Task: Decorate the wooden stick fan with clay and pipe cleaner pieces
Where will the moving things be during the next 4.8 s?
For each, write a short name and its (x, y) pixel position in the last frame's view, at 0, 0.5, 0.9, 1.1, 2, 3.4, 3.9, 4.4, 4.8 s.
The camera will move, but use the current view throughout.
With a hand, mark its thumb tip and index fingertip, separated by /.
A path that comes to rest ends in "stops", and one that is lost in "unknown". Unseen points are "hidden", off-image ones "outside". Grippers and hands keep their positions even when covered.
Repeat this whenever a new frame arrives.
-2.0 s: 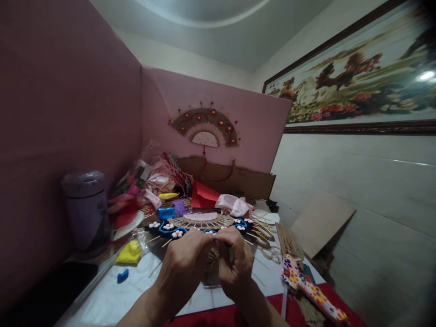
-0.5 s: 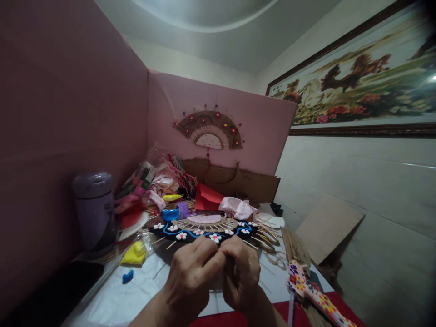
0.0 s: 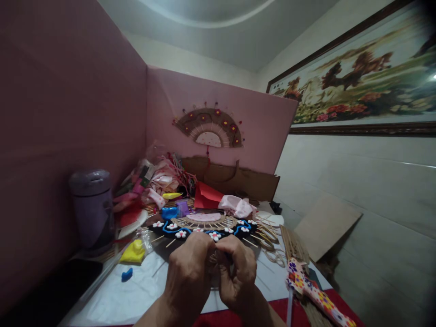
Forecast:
left hand: (208, 247)/(212, 258) (217, 249)/(218, 258) (219, 244)/(217, 258) (216, 246)/(215, 258) (208, 247)/(210, 262) (220, 256)/(218, 268) (221, 250)/(223, 256) (221, 247)/(216, 254) (210, 247)/(213, 256)
right hand: (220, 258)/(215, 255) (226, 250)/(221, 248) (226, 249)/(221, 249) (225, 250)/(219, 250) (219, 249)/(215, 255) (224, 263)/(219, 257) (229, 255)/(223, 251) (224, 251)/(220, 249) (222, 252)/(217, 253)

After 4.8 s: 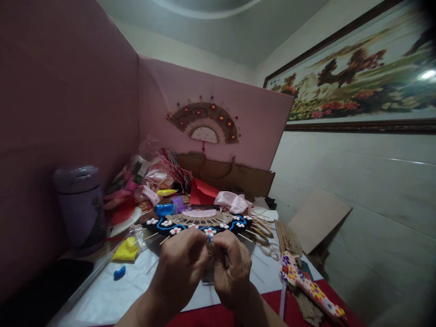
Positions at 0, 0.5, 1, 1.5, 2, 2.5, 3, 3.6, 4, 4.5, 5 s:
small blue clay piece: (209, 240) (210, 239) (211, 238) (211, 237) (209, 238) (209, 236) (203, 233) (206, 232) (208, 250) (207, 232) (208, 234)
left hand: (204, 243)/(207, 252) (209, 244)/(214, 253) (213, 240)/(210, 246) (213, 236)/(209, 240) (210, 232)/(207, 237) (210, 235)/(208, 238) (201, 232)/(200, 239) (205, 234)/(202, 240) (208, 249)/(203, 254) (207, 234)/(209, 231) (210, 236)/(212, 236)
right hand: (217, 248)/(211, 249) (220, 247)/(213, 246) (217, 247)/(210, 245) (219, 240)/(214, 240) (218, 238)/(214, 240) (219, 237)/(213, 239) (213, 244)/(206, 244) (212, 247)/(207, 250) (212, 240)/(213, 246) (210, 241)/(209, 250) (211, 239)/(210, 247)

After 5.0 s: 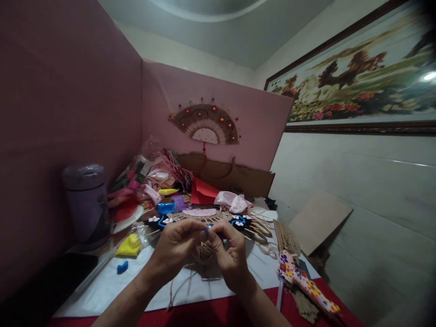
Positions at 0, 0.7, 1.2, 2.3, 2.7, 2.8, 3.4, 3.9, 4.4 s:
small blue clay piece: (207, 230) (204, 230) (215, 236) (214, 236) (215, 236) (214, 236) (210, 230) (208, 247) (204, 235)
left hand: (209, 232)/(211, 232) (203, 231)/(203, 234) (199, 243)/(202, 248) (202, 233)/(207, 235) (203, 235)/(208, 238) (203, 235)/(208, 238) (209, 231)/(208, 234) (209, 246)/(208, 252) (208, 233)/(205, 239)

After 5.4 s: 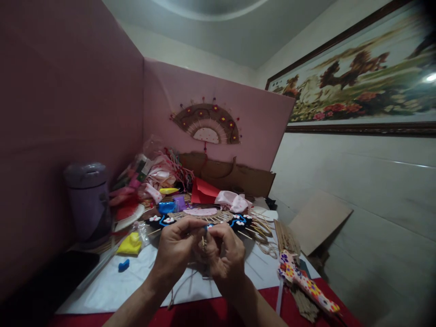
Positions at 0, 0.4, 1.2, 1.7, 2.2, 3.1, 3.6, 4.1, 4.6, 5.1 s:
left hand: (206, 229)/(207, 227) (208, 232)/(211, 230) (207, 233)/(211, 236) (210, 231)/(210, 233) (208, 233)/(210, 236) (206, 235)/(211, 237) (201, 233)/(206, 238) (204, 236)/(212, 235) (211, 235)/(210, 229) (210, 235)/(206, 232)
right hand: (210, 238)/(207, 239) (215, 233)/(213, 237) (215, 233)/(212, 237) (215, 233)/(212, 235) (214, 233)/(211, 237) (218, 237)/(212, 231) (212, 240)/(210, 235) (214, 239)/(215, 235) (215, 236)/(216, 236) (213, 236)/(209, 233)

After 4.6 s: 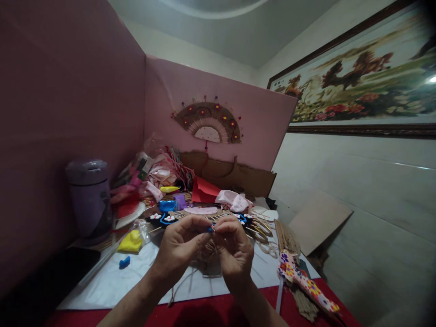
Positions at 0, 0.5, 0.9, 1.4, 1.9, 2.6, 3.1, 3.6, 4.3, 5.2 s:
left hand: (213, 234)/(211, 227) (211, 233)/(207, 230) (209, 228)/(209, 223) (209, 232)/(208, 228) (209, 235)/(206, 227) (210, 231)/(202, 235) (206, 230)/(201, 241) (208, 232)/(202, 245) (207, 223)/(208, 226) (205, 236)/(206, 234)
right hand: (216, 234)/(217, 235) (214, 235)/(210, 232) (210, 235)/(208, 230) (209, 239)/(206, 235) (211, 237)/(207, 232) (210, 239)/(205, 241) (209, 240)/(205, 242) (210, 242)/(205, 245) (212, 230)/(211, 229) (216, 239)/(208, 233)

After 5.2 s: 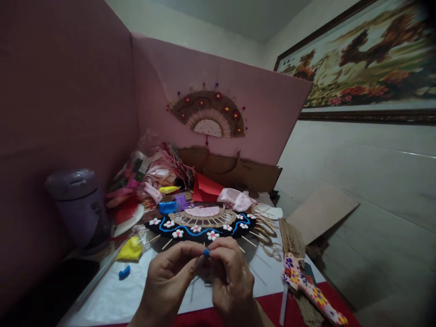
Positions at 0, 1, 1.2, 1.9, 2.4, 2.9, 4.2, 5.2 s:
small blue clay piece: (206, 253) (205, 252) (204, 257) (204, 260) (207, 263) (220, 249) (220, 258) (218, 278)
floral-patterned hot glue gun: (305, 286) (305, 286) (305, 286) (305, 286) (305, 286) (305, 286) (297, 278) (305, 314)
left hand: (205, 259)/(207, 255) (206, 255)/(205, 263) (205, 258)/(202, 264) (206, 262)/(202, 266) (210, 265)/(206, 270) (226, 251)/(217, 257) (219, 261)/(216, 265) (219, 276)/(215, 280)
right hand: (218, 259)/(209, 257) (218, 261)/(214, 259) (214, 262)/(206, 255) (210, 260)/(206, 263) (214, 261)/(209, 268) (226, 251)/(222, 254) (311, 296)/(299, 271) outside

